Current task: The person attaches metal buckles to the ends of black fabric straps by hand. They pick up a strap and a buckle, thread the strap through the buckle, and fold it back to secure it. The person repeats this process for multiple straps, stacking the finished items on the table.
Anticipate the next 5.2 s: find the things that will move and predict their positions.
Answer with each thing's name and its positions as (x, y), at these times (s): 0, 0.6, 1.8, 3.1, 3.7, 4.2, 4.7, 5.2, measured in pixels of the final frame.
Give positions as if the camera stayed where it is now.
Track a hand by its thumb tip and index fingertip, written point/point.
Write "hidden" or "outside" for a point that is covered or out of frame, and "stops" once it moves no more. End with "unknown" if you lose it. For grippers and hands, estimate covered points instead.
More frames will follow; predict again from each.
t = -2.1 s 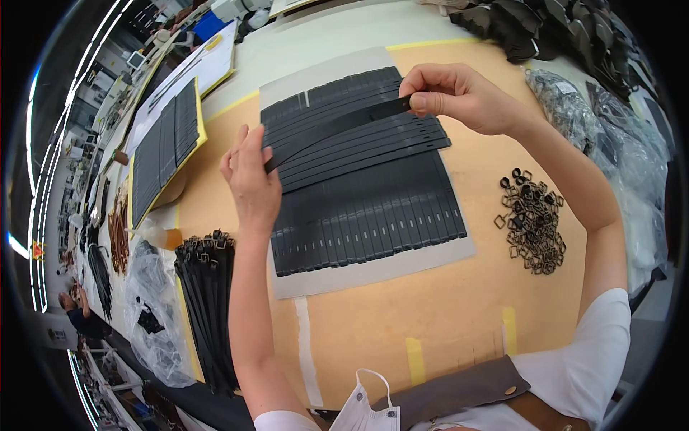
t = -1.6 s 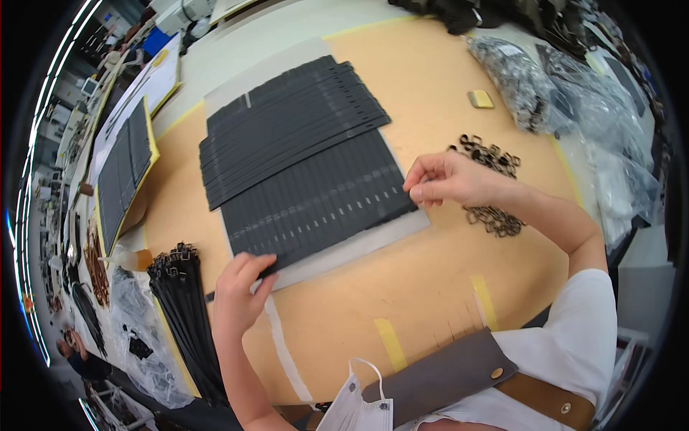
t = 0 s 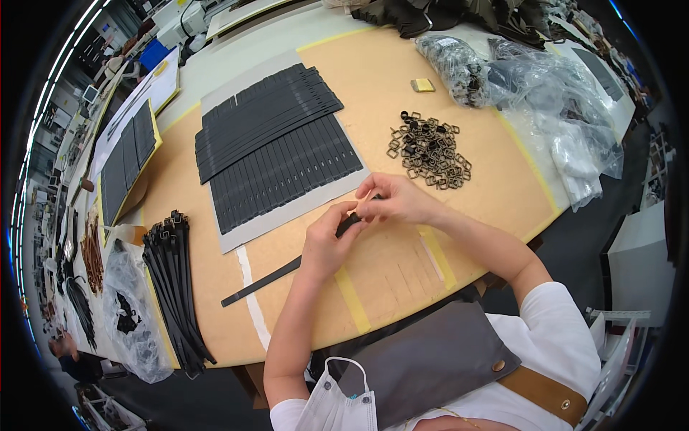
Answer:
metal buckle: hidden (386, 201) hidden hidden (376, 217) (375, 224) (382, 210) (381, 216)
left hand: (363, 224)/(354, 206) (353, 223)/(347, 214) (360, 222)/(354, 216) (350, 223)/(344, 217) (360, 236)/(352, 226) (360, 241)/(353, 232) (356, 234)/(349, 220) (359, 238)/(353, 226)
right hand: (362, 194)/(364, 195) (401, 188)/(404, 185) (365, 209)/(359, 198) (379, 192)/(373, 191) (365, 227)/(360, 222) (368, 233)/(365, 224) (365, 222)/(364, 209) (366, 230)/(362, 216)

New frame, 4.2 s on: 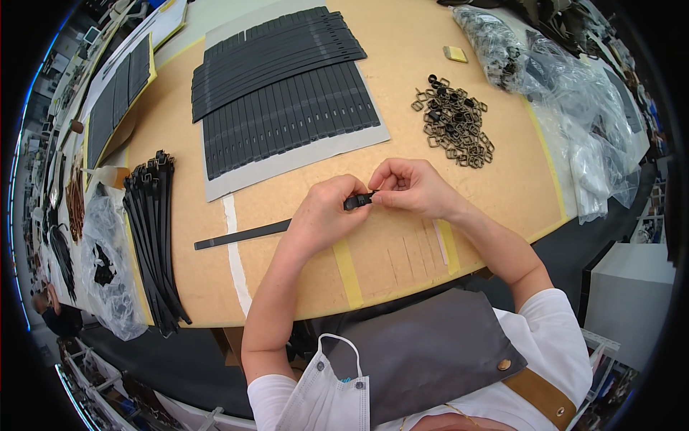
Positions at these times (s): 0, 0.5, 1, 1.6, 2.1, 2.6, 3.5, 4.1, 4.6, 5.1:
black strap: (289, 225) (287, 211) (285, 218) (287, 215) (283, 214) (283, 218) (289, 222) stops
metal buckle: (385, 191) (396, 176) (394, 183) (395, 180) (372, 183) (374, 189) (394, 190) (395, 191) (395, 193) hidden
left hand: (365, 207)/(359, 195) (362, 198)/(356, 182) (364, 203)/(359, 188) (368, 202)/(365, 190) (362, 198)/(356, 185) (363, 200)/(357, 189) (362, 209)/(356, 197) (362, 211)/(356, 200) (368, 213)/(365, 199) (375, 218)/(372, 203)
right hand: (375, 199)/(373, 188) (375, 187)/(374, 172) (374, 196)/(372, 179) (379, 192)/(378, 177) (394, 163)/(386, 163) (389, 185)/(378, 178) (374, 198)/(375, 202) (373, 201)/(376, 204) (374, 202)/(377, 205) (374, 207)/(372, 211)

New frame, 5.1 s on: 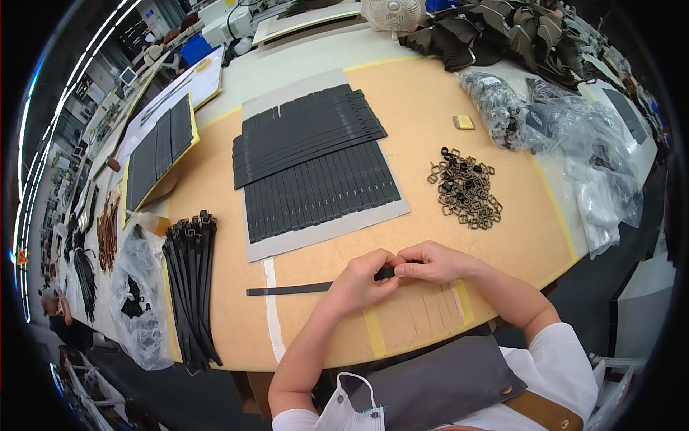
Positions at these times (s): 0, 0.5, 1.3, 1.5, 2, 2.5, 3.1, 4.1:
black strap: (325, 287) (316, 287) (358, 305) stops
left hand: (397, 279)/(394, 266) (375, 280)/(378, 266) (315, 189)/(302, 157) (305, 150)/(288, 133) (308, 152)/(291, 136) (311, 158)/(295, 141) (314, 159)/(296, 141) unknown
right hand: (396, 270)/(394, 273) (396, 267)/(405, 278) (371, 123)/(388, 126) (360, 124)/(380, 123) (355, 125)/(375, 115) (374, 150)/(370, 114) (376, 146)/(375, 132) (359, 122)/(373, 129)

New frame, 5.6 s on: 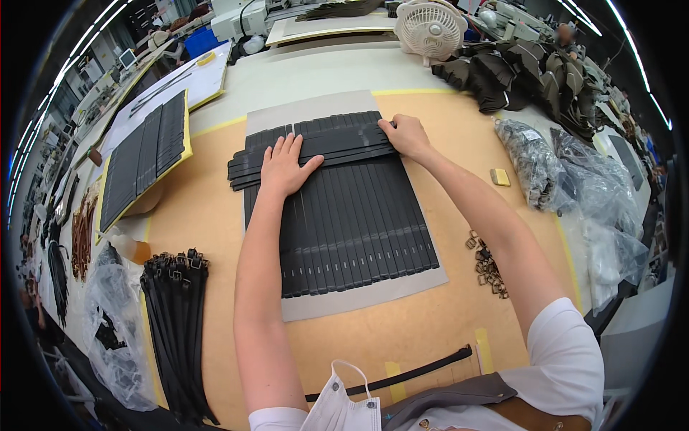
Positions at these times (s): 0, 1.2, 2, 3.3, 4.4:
bunch of black straps: (317, 152) (322, 156) (324, 156) (317, 137) (352, 330)
right hand: (380, 122)/(394, 128) (397, 163)/(391, 148) (405, 168)/(393, 152) (367, 85)/(382, 94) (440, 291)/(439, 291)

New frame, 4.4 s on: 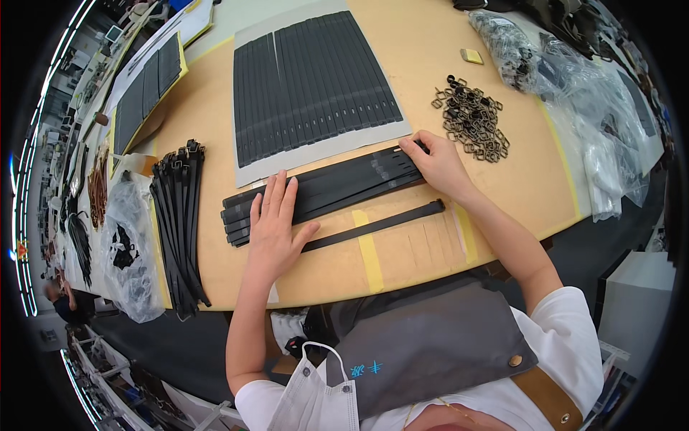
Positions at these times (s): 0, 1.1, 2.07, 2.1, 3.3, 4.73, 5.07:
grey sheet with rows of black straps: (308, 86) (305, 79) (304, 67) (305, 66) (330, 63) (304, 62) (304, 62)
left hand: (312, 223)/(291, 181) (295, 192)/(278, 171) (270, 151)/(271, 163) (272, 151)/(273, 163) (295, 175)/(292, 169) (299, 180)/(293, 169) (323, 217)/(309, 184)
right hand: (403, 143)/(408, 149) (404, 124)/(405, 124) (388, 82)/(382, 82) (380, 87)/(374, 87) (437, 58)/(432, 56) (439, 107)/(437, 102) (455, 116)/(452, 111)

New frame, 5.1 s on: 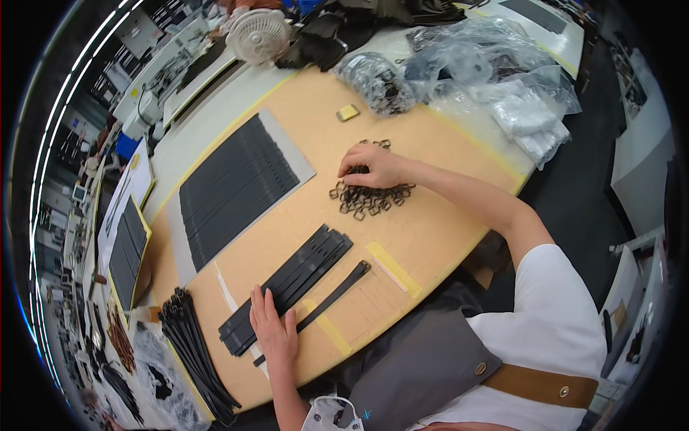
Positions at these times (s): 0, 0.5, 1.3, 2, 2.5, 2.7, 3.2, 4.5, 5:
left hand: (289, 312)/(267, 292) (277, 319)/(264, 306) (285, 326)/(273, 315) (287, 326)/(274, 316) (188, 422)/outside (181, 408)/(192, 411) (169, 413)/(172, 418) (167, 366)/(161, 372) (162, 364)/(159, 370)
right hand: (348, 182)/(346, 178) (449, 84)/(442, 76) (440, 99)/(436, 95) (445, 145)/(441, 129) (361, 326)/(358, 329) (351, 331)/(348, 332) (350, 329)/(350, 331) (344, 345)/(340, 344) (343, 343)/(339, 341)

